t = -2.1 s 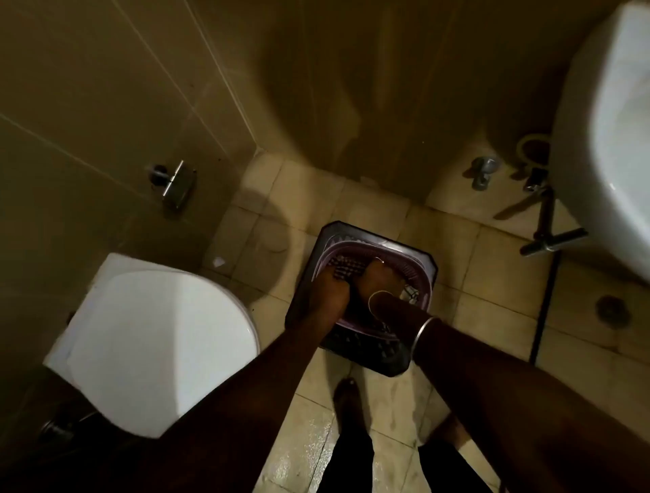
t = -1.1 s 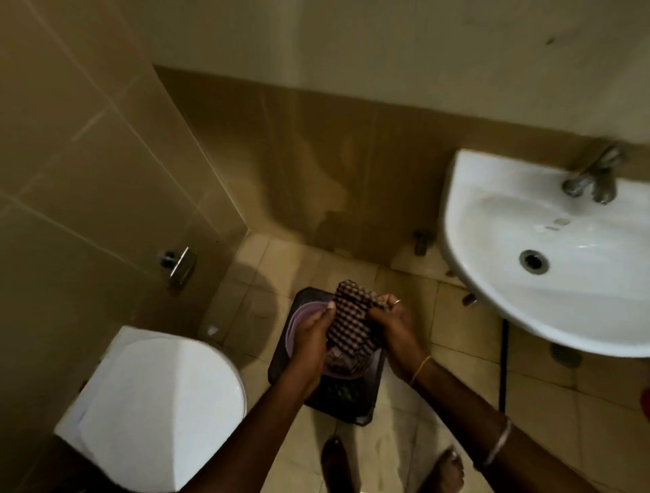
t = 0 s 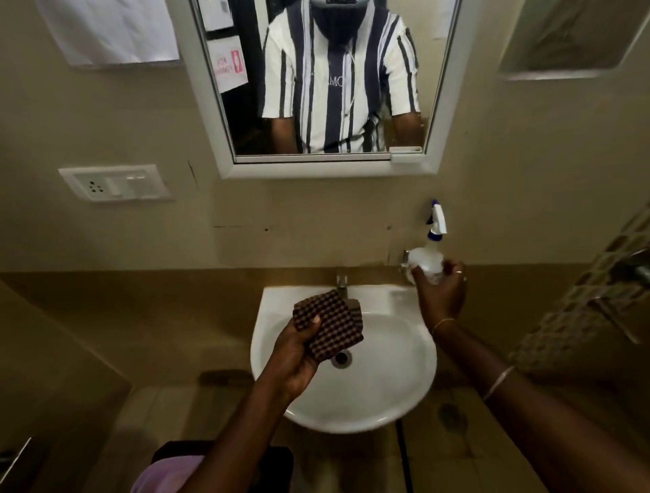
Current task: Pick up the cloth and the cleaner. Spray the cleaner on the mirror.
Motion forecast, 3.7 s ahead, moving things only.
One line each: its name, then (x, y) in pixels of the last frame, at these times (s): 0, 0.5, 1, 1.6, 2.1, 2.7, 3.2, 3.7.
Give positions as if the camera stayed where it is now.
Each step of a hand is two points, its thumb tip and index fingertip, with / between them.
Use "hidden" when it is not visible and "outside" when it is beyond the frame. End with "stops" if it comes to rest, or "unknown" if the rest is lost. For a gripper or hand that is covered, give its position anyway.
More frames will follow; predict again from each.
brown checkered cloth: (330, 324) (333, 320) (331, 305) (333, 267) (334, 257) (351, 254) (348, 262) hidden
white spray bottle with blue nozzle: (428, 253) (427, 256) (424, 257) (393, 318) (357, 353) (401, 359) (406, 350) hidden
left hand: (318, 320)/(326, 309) (322, 316)/(323, 300) (320, 302)/(323, 287) (319, 254)/(330, 251) (316, 242)/(334, 243) (331, 238)/(346, 238) (329, 246)/(344, 242) unknown
right hand: (412, 266)/(438, 263) (412, 227)/(431, 220) (422, 223)/(428, 221) (377, 274)/(381, 262) (340, 302)/(339, 289) (384, 317)/(382, 304) (393, 333)/(387, 304) unknown

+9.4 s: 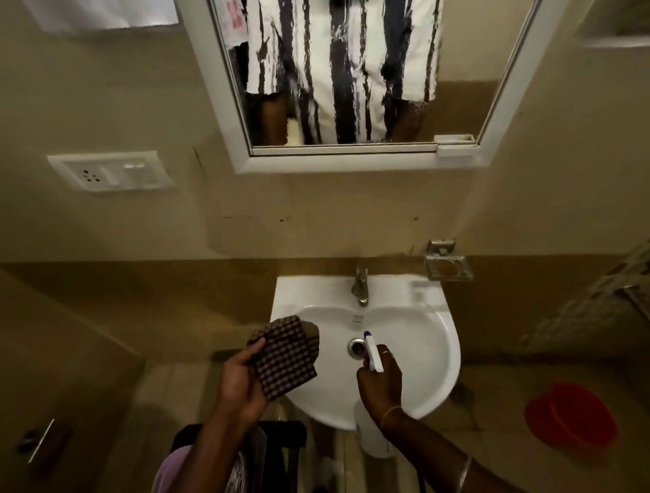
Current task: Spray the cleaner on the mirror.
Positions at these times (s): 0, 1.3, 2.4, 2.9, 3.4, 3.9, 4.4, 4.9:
brown checkered cloth: (285, 356) (243, 364) (298, 357) (305, 358) (292, 356) (287, 354) (293, 357) (313, 353)
white spray bottle with blue nozzle: (374, 405) (364, 457) (472, 486) (462, 422) (423, 441) (428, 454) (449, 442) (433, 372)
left hand: (267, 341)/(286, 332) (222, 355)/(239, 341) (277, 343)/(288, 331) (283, 343)/(301, 335) (273, 341)/(289, 334) (266, 340)/(282, 332) (273, 342)/(288, 333) (293, 339)/(309, 332)
right hand: (366, 374)/(362, 357) (345, 441)/(339, 436) (448, 448)/(448, 447) (447, 378)/(447, 372) (403, 406)/(400, 396) (405, 425)/(401, 405) (430, 410)/(424, 393) (423, 348)/(422, 325)

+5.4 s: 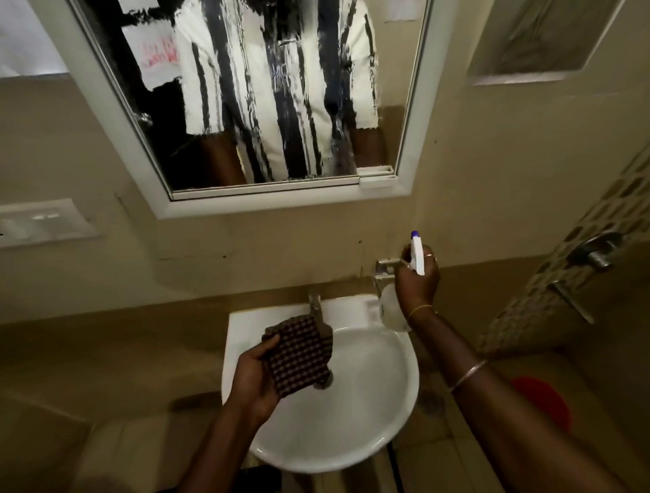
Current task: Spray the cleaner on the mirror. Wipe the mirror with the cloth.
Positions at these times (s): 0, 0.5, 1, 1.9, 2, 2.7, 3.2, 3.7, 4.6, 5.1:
brown checkered cloth: (299, 355) (319, 314) (313, 324) (320, 323) (318, 322) (279, 284) (204, 119) outside outside outside
white spray bottle with blue nozzle: (401, 295) (404, 241) (408, 234) (408, 257) stops
left hand: (278, 340)/(295, 336) (301, 301)/(317, 297) (295, 312)/(310, 305) (302, 309)/(320, 306) (302, 308)/(319, 304) (260, 252)/(283, 253) (156, 68)/(163, 44) outside outside outside
right hand: (402, 269)/(403, 251) (401, 239)/(408, 224) (398, 245)/(404, 229) (377, 307)/(393, 298) (355, 299)/(360, 310) (286, 279)/(272, 260) (227, 106)/(212, 77) outside outside outside

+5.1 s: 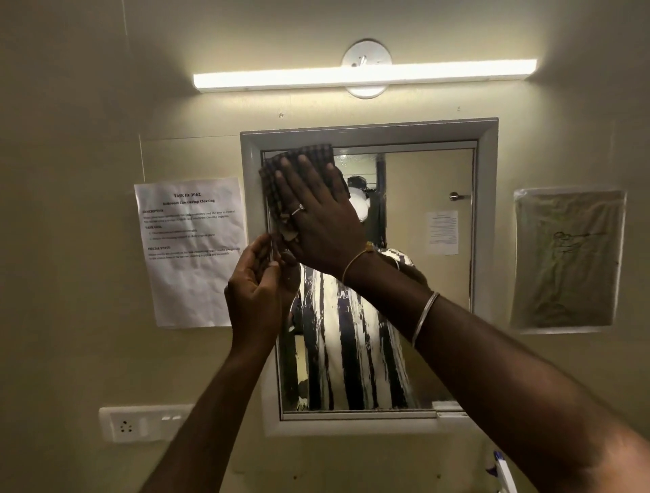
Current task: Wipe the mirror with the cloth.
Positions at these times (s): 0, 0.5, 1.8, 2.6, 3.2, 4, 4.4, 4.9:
brown checkered cloth: (300, 184) (404, 177) (301, 244) (433, 256) (304, 288) (389, 309) (300, 330) (452, 343)
left hand: (271, 263)/(266, 232) (272, 267)/(269, 235) (263, 296)/(263, 266) (270, 301)/(264, 270) (263, 321)/(261, 293) (268, 330)/(265, 300) stops
right hand: (282, 220)/(287, 170) (371, 208)/(392, 158) (278, 281)/(286, 235) (392, 276)/(431, 240) (290, 327)/(291, 284) (352, 336)/(382, 295) (280, 370)/(283, 327) (408, 367)/(454, 334)

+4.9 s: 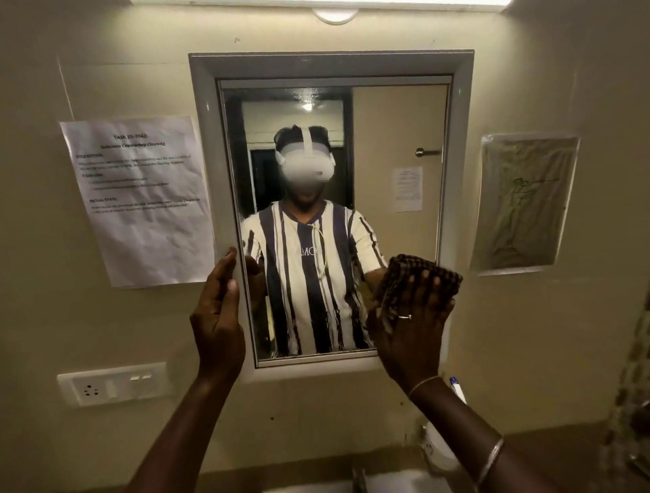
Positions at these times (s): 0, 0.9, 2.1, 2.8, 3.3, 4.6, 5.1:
brown checkered cloth: (418, 286) (331, 334) (242, 299) (212, 96) (248, 71) (449, 166) (442, 269)
left hand: (233, 283)/(230, 255) (230, 284)/(232, 256) (192, 293)/(193, 265) (215, 275)/(208, 250) (234, 260)/(221, 231) (258, 282)/(242, 252) (266, 312)/(253, 283)
right hand: (378, 310)/(421, 277) (320, 370)/(319, 333) (231, 339)/(221, 304) (197, 146)/(192, 93) (228, 118)/(231, 66) (426, 198)/(454, 154) (432, 296)/(442, 266)

